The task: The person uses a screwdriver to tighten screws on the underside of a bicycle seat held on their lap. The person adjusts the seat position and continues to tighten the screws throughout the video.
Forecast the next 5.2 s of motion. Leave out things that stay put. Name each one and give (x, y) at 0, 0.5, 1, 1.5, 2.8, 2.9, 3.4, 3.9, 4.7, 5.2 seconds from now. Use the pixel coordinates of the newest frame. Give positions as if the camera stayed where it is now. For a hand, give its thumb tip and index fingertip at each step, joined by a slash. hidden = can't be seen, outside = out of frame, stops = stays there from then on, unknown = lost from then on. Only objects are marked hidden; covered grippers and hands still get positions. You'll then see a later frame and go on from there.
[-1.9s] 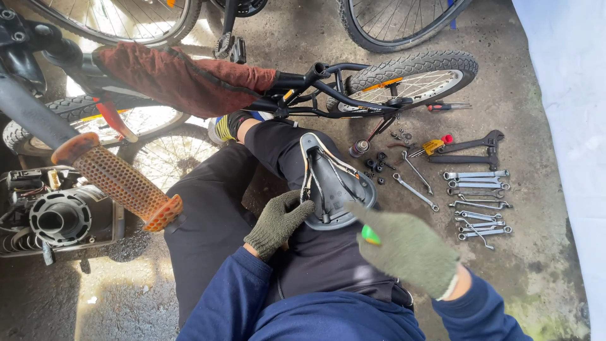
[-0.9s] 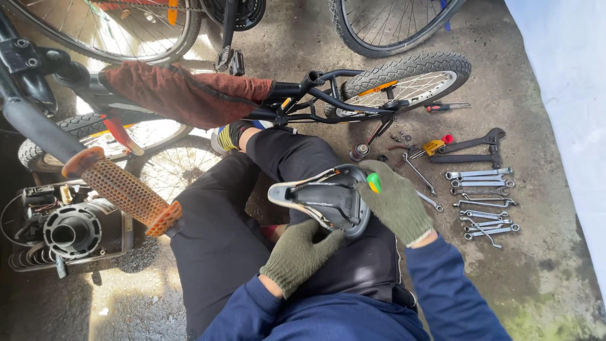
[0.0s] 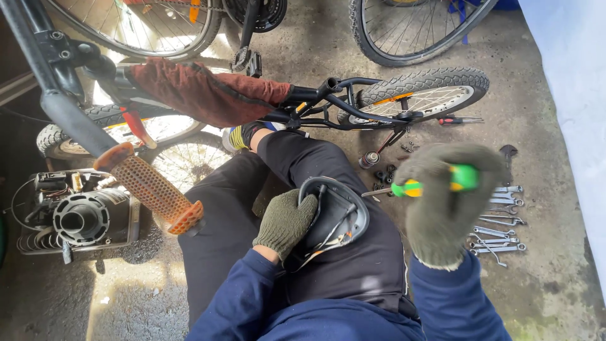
black bicycle seat: (329, 220) (329, 217) (330, 216) (330, 216) (294, 205) (297, 215) (301, 223) (297, 220) stops
green and yellow screwdriver: (417, 188) (381, 193) (379, 187) (380, 187) (360, 198) (362, 210) (361, 231) (368, 224) (362, 227) (355, 228)
left hand: (314, 199)/(310, 211) (309, 195)/(304, 213) (309, 195)/(305, 214) (312, 196)/(306, 213) (274, 193)/(267, 202) (282, 202)/(269, 212) (289, 221)/(278, 224) (290, 231)/(286, 191) (291, 234)/(289, 197) (287, 233)/(283, 195)
right hand: (424, 162)/(431, 156) (404, 175)/(434, 165) (394, 170)/(426, 163) (396, 171)/(428, 163) (390, 236)/(382, 197) (389, 238)/(368, 210) (372, 246)/(364, 233) (391, 254)/(386, 219) (385, 258)/(375, 228) (367, 231)/(357, 231)

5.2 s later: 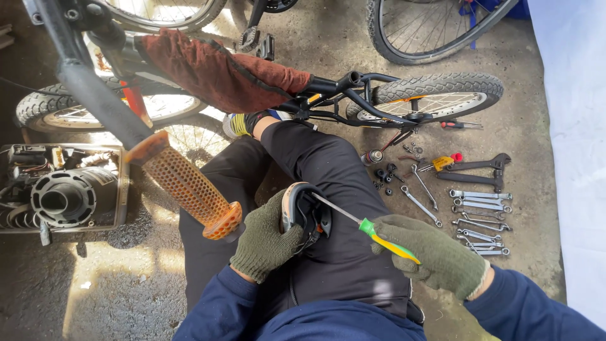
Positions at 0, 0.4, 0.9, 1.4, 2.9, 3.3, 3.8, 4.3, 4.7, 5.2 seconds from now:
black bicycle seat: (307, 218) (306, 219) (295, 211) (241, 189) (285, 199) (290, 202) (298, 202) (298, 202) (297, 218) (293, 228)
green and yellow screwdriver: (366, 226) (366, 220) (352, 220) (357, 135) (328, 159) (334, 160) (337, 158) (336, 157) (324, 164) (318, 166)
left hand: (297, 227)/(295, 188) (299, 225)/(299, 189) (277, 211)/(278, 180) (270, 201)/(271, 180) (260, 188)/(267, 186) (228, 192)/(245, 172) (252, 189)/(270, 168) (275, 192)/(274, 167) (268, 177)/(265, 156) (281, 171)/(283, 161)
right hand: (380, 231)/(366, 230) (389, 248)/(381, 218) (363, 238)/(359, 240) (352, 143)/(361, 126) (306, 174)/(316, 169) (315, 174)/(323, 169) (319, 169)/(326, 166) (318, 170)/(324, 169) (308, 180)/(314, 171) (301, 187)/(307, 176)

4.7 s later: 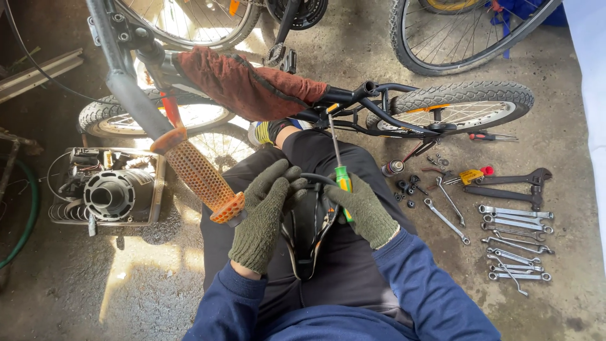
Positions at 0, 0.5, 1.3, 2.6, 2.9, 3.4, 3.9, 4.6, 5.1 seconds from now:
green and yellow screwdriver: (341, 172) (334, 174) (337, 176) (346, 175) (341, 167) (323, 150) (334, 154) (332, 186) (335, 185)
left hand: (283, 181)/(282, 163) (295, 176)/(298, 168) (289, 164)/(298, 148) (279, 134)/(305, 146) (298, 147)/(314, 152) (310, 150)/(324, 157) (311, 154)/(322, 156) (303, 172)/(320, 143) (303, 168)/(309, 140)
right hand: (324, 187)/(331, 179) (316, 194)/(324, 183) (319, 201)/(327, 184) (325, 187)/(334, 182) (327, 179)/(335, 165) (321, 172)/(325, 152) (316, 168)/(341, 142) (320, 199)/(332, 182) (320, 199)/(333, 185)

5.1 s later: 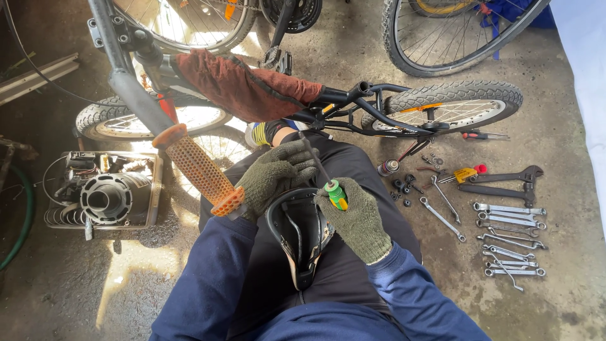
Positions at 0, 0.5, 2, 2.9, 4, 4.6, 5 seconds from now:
black bicycle seat: (300, 233) (300, 233) (316, 232) stops
green and yellow screwdriver: (331, 186) (318, 195) (341, 184) (344, 183) (346, 185) (335, 191) (332, 193)
left hand: (299, 170)/(305, 142) (280, 145)/(305, 142) (328, 189)/(339, 183) (315, 175)/(325, 156) (302, 167)/(316, 156) stops
right hand: (317, 200)/(329, 186) (316, 204)/(327, 184) (335, 206)/(344, 186) (333, 202)/(344, 187) (335, 206)/(346, 185) (323, 210)/(336, 190) (326, 211)/(338, 191)

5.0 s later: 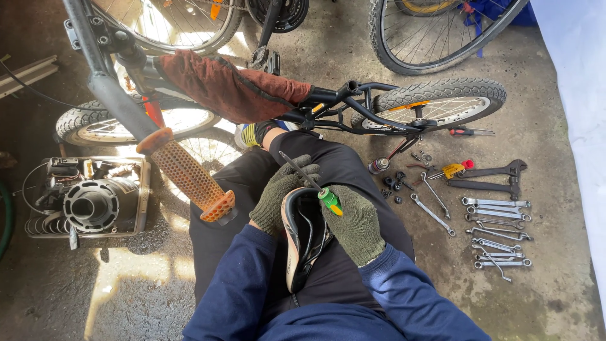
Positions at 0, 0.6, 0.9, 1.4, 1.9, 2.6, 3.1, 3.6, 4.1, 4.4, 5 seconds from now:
black bicycle seat: (306, 234) (306, 233) (306, 232) (306, 233) (306, 233) (307, 234) (304, 232) (306, 225) (302, 215) (305, 211) (355, 214)
green and yellow screwdriver: (323, 193) (330, 189) (338, 184) (333, 181) (335, 182) (335, 182) (337, 183) (339, 180) (342, 180) (351, 192) (453, 204)
left hand: (292, 171)/(307, 157) (295, 173)/(306, 155) (293, 179)/(303, 159) (285, 179)/(287, 142) (282, 180)/(277, 145) (286, 181)/(280, 148) (260, 179)/(263, 152) (300, 222)/(288, 207) (314, 231)/(289, 229) (304, 230)/(278, 218) (360, 232)/(329, 212)
right hand: (318, 211)/(329, 191) (319, 196)/(336, 183) (330, 203)/(342, 184) (332, 210)/(333, 185) (334, 210)/(333, 186) (333, 210)/(334, 185) (333, 212)/(333, 187) (330, 209)/(337, 185) (332, 206)/(341, 185) (339, 214)/(349, 193) (465, 224)/(492, 205)

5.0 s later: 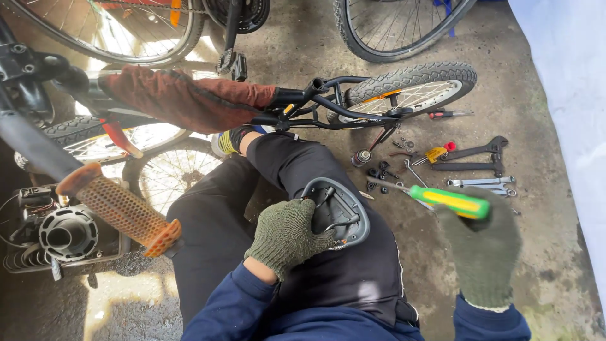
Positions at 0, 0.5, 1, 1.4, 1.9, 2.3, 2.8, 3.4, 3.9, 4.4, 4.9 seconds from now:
green and yellow screwdriver: (428, 196) (457, 202) (440, 189) (439, 188) (436, 189) (436, 190) (432, 188) (427, 188) (428, 190) (420, 196) (421, 196)
right hand: (441, 216)/(465, 194) (483, 194)/(524, 172) (457, 187)/(507, 167) (457, 186)/(506, 167) (452, 186)/(503, 167) (451, 187)/(502, 168) (445, 184)/(493, 163) (432, 182)/(486, 165) (433, 184)/(488, 167) (425, 191)/(474, 171) (426, 192)/(476, 176)

